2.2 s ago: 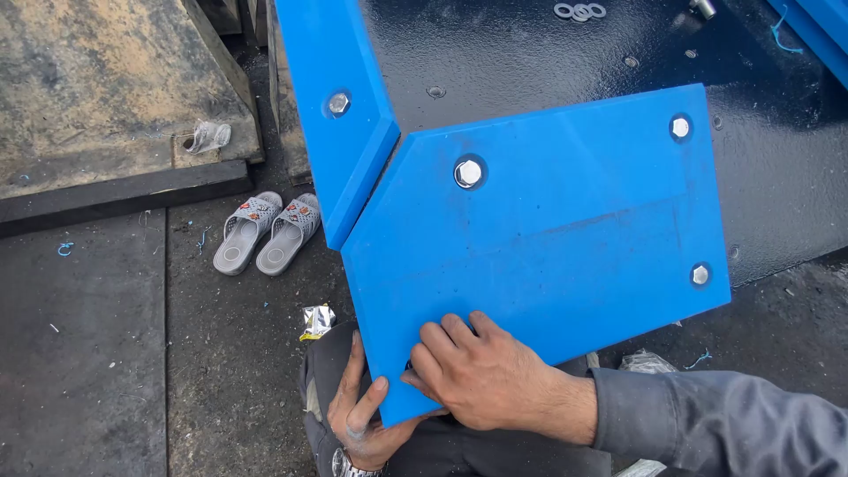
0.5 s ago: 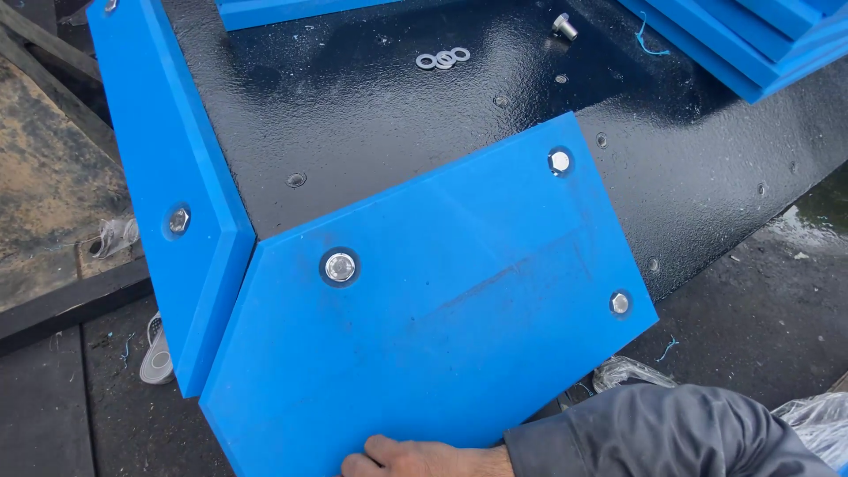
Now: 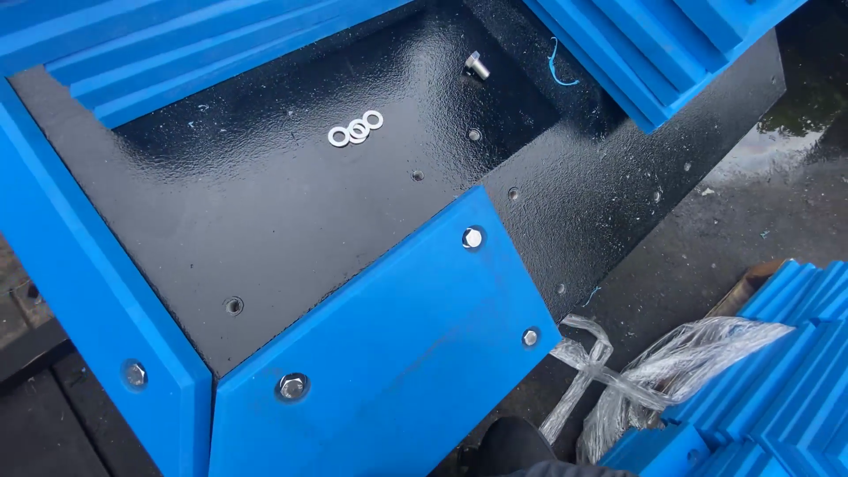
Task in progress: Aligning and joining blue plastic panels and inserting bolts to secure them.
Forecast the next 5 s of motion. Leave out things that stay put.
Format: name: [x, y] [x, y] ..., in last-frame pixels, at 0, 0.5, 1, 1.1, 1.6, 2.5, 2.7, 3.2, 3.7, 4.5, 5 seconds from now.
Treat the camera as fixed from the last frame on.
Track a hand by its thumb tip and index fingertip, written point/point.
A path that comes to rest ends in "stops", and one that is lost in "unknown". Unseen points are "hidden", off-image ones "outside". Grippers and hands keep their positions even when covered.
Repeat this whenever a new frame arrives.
steel hex bolt: [476, 65] [476, 65] [481, 66] [473, 75] hidden hidden hidden [412, 145] [437, 147] [376, 238] outside
bunch of steel washers: [355, 129] [355, 129] [355, 129] [372, 123] [367, 115] [359, 146] [363, 151] [399, 128] [366, 132] hidden hidden

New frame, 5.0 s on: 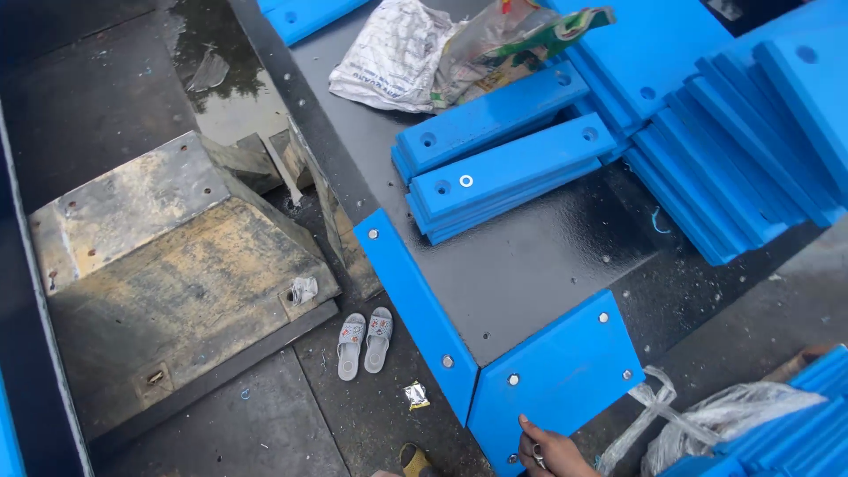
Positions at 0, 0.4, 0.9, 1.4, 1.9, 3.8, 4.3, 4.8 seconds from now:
steel hex bolt: [538, 454] outside hidden hidden hidden hidden hidden hidden
blue panel with a cut corner: [811, 86] [811, 86] [811, 86] [811, 86] [811, 86] [814, 286] [618, 316] [569, 292]
right hand: [524, 418]/[531, 436] [581, 438]/outside [746, 383]/[751, 422] [789, 370]/[791, 401] outside unknown

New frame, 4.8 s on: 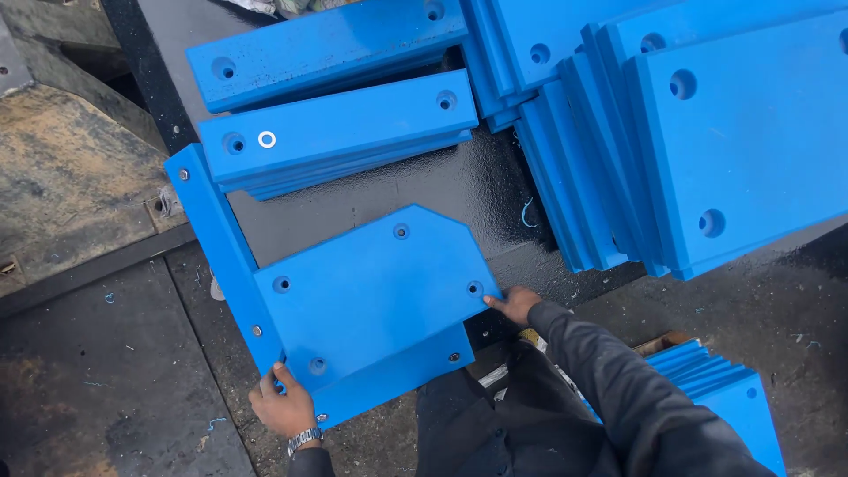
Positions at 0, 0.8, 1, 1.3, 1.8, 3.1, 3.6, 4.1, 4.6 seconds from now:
bunch of steel washers: hidden hidden hidden hidden hidden hidden [390, 284] [352, 287] [352, 287]
blue panel with a cut corner: [374, 294] [450, 290] stops
small rectangular blue panel: [758, 139] [767, 134] [755, 137] [692, 206] [504, 319] [378, 276] stops
left hand: [280, 363]/[275, 372] [721, 232]/[655, 230] [721, 224]/[659, 218] [648, 288]/[607, 270] [444, 431]/[413, 405] [394, 306]/[412, 299] [399, 299]/[389, 278] [451, 289]/[433, 266] [839, 332]/[828, 326]
right hand: [483, 299]/[505, 306] [627, 301]/[618, 315] [662, 280]/[649, 293] [766, 286]/[746, 288] [631, 359]/[647, 368] [400, 349]/[398, 324] [547, 347]/[549, 352] [626, 374]/[619, 380] [758, 317]/[743, 318]

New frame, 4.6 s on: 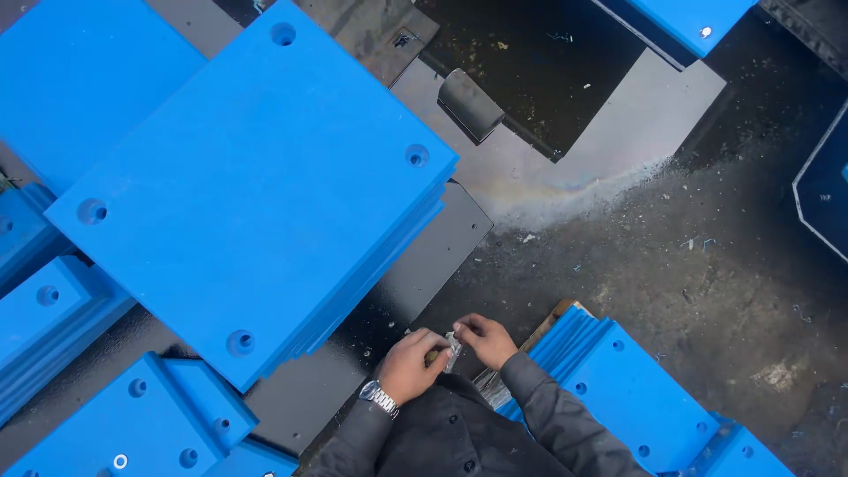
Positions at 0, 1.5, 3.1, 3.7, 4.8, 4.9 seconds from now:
rectangular blue four-hole panel: [80, 80] [80, 80] [80, 80] [111, 61] outside outside
left hand: [445, 347]/[442, 343] [354, 28]/[297, 30] outside [203, 51]/[208, 79] outside outside
right hand: [459, 328]/[458, 330] outside unknown

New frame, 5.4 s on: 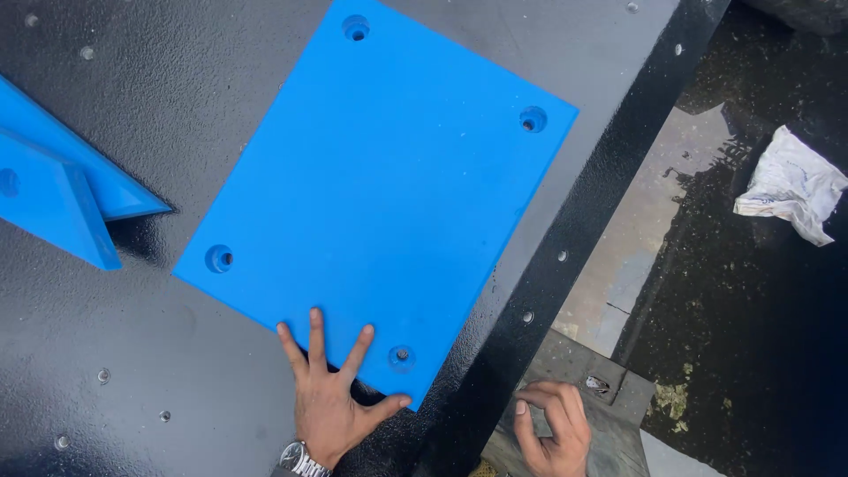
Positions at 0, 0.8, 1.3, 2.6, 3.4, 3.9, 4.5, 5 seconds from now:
rectangular blue four-hole panel: [378, 199] outside outside outside outside outside hidden hidden
smudged rectangular blue four-hole panel: hidden hidden outside outside [325, 169] outside outside outside
left hand: [410, 404]/[369, 326] outside outside outside [396, 330]/[307, 269] [460, 194]/[387, 142] [469, 115]/[416, 70] outside
right hand: [516, 400]/[517, 394] [420, 349]/[422, 337] outside [546, 399]/[541, 338] [392, 395]/[401, 365] [410, 398]/[414, 365] [406, 396]/[409, 379] [411, 388]/[413, 367]

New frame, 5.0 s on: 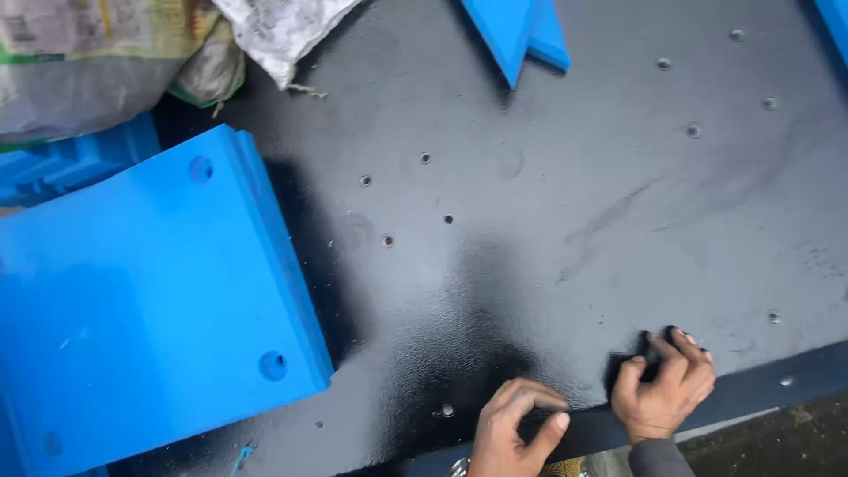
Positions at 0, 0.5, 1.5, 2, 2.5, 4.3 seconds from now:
rectangular blue four-hole panel: [146, 305] [75, 355] [533, 361] outside outside outside
rectangular blue four-hole panel: hidden outside outside hidden hidden [680, 373]
left hand: [564, 417]/[558, 407] [87, 448]/[29, 449] unknown
right hand: [637, 359]/[656, 345] [303, 373]/[342, 341] outside/[746, 454] outside [778, 303]/[833, 286] outside

